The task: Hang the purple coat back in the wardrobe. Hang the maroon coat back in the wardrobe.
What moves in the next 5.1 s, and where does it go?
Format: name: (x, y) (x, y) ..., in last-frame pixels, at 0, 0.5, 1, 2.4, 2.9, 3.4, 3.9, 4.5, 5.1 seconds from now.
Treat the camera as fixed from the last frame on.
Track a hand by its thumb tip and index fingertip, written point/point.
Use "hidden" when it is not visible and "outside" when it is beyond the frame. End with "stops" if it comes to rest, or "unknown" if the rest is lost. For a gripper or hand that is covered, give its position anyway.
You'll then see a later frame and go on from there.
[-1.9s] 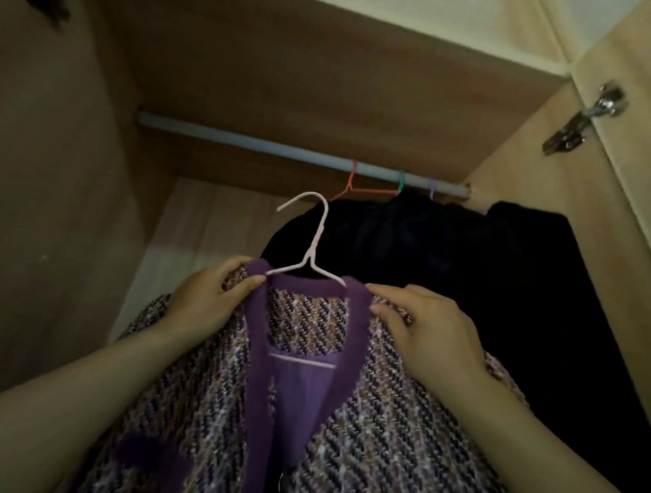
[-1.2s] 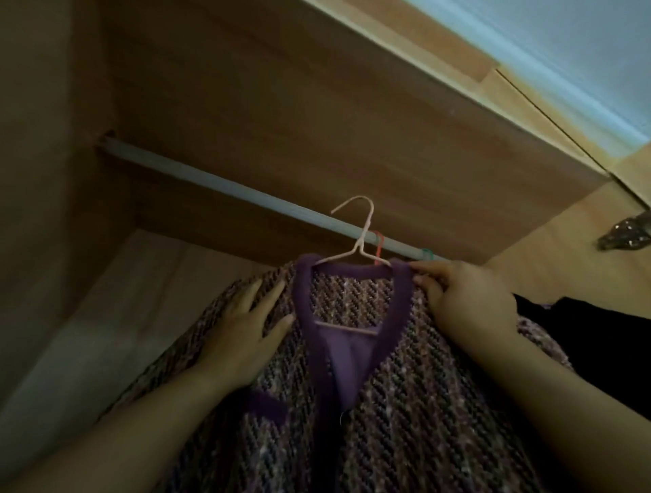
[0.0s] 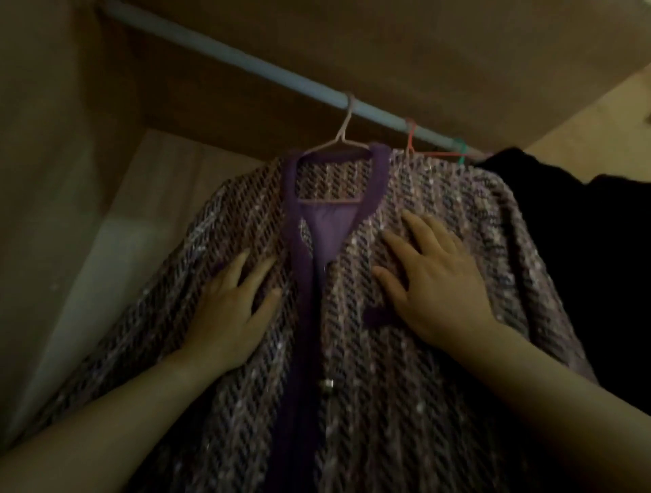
purple tweed coat on white hanger: (325, 341) (477, 197) stops
left hand: (283, 285)/(274, 253) outside/(272, 476) unknown
right hand: (376, 264)/(389, 237) outside/(392, 478) unknown

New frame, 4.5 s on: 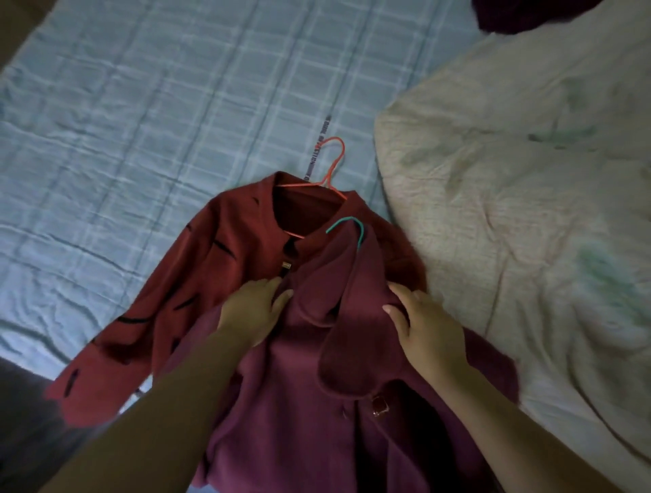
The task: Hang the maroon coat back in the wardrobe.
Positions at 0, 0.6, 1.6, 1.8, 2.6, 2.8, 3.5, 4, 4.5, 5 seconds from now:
maroon coat on teal hanger: (341, 386) (206, 468) outside outside hidden hidden hidden hidden hidden hidden
left hand: (291, 290)/(278, 291) outside unknown
right hand: (387, 306)/(390, 288) outside/(73, 462) unknown

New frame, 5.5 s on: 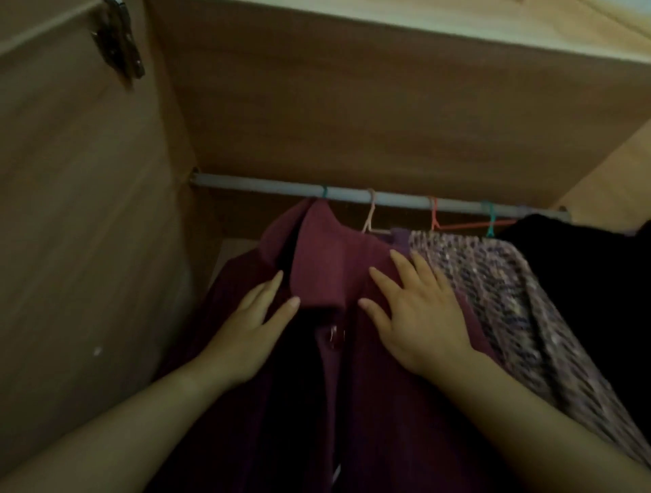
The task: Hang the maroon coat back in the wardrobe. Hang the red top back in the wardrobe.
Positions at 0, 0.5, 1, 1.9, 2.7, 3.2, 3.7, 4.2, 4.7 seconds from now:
maroon coat on teal hanger: (336, 386) outside stops
left hand: (296, 299)/(283, 264) outside unknown
right hand: (359, 292)/(369, 260) outside unknown

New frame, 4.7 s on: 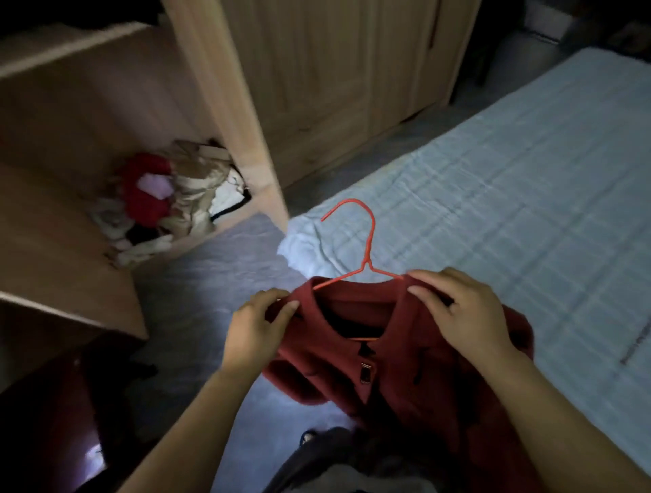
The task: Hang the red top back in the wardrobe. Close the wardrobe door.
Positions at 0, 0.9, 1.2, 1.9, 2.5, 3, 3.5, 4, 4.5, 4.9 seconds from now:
red patterned top on orange hanger: (397, 376) (30, 76) outside outside outside outside outside outside outside outside
left hand: (295, 306)/(291, 303) outside outside outside unknown
right hand: (413, 286)/(409, 272) outside outside outside unknown

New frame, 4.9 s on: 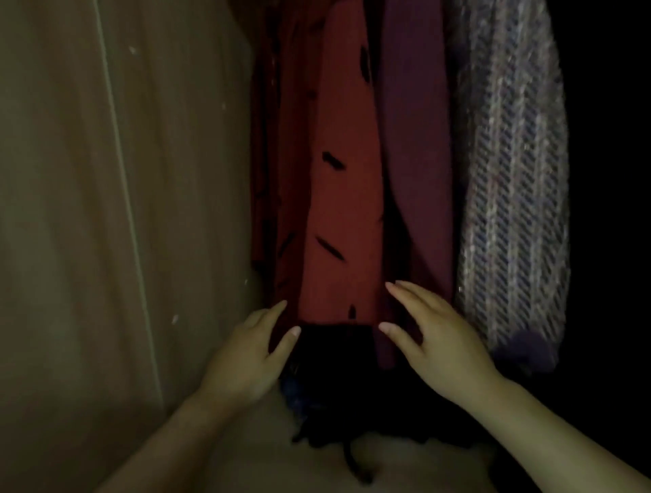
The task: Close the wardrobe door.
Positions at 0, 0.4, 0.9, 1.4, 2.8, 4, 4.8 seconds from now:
left-hinged wooden wardrobe door: (61, 234) (61, 234) (61, 234) outside (306, 354) outside outside
left hand: (299, 327)/(286, 297) outside unknown
right hand: (384, 322)/(386, 284) outside unknown

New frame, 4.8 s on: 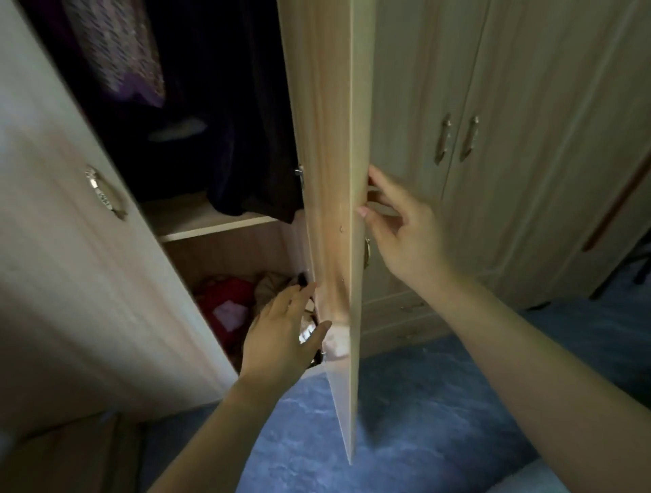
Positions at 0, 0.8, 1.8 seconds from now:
right-hinged wooden wardrobe door: (341, 203) (195, 133) (178, 105)
left hand: (330, 318)/(313, 281) (141, 252)/(141, 241) (137, 204)/(105, 201)
right hand: (359, 209)/(374, 155) (153, 198)/(132, 149) (145, 157)/(135, 132)

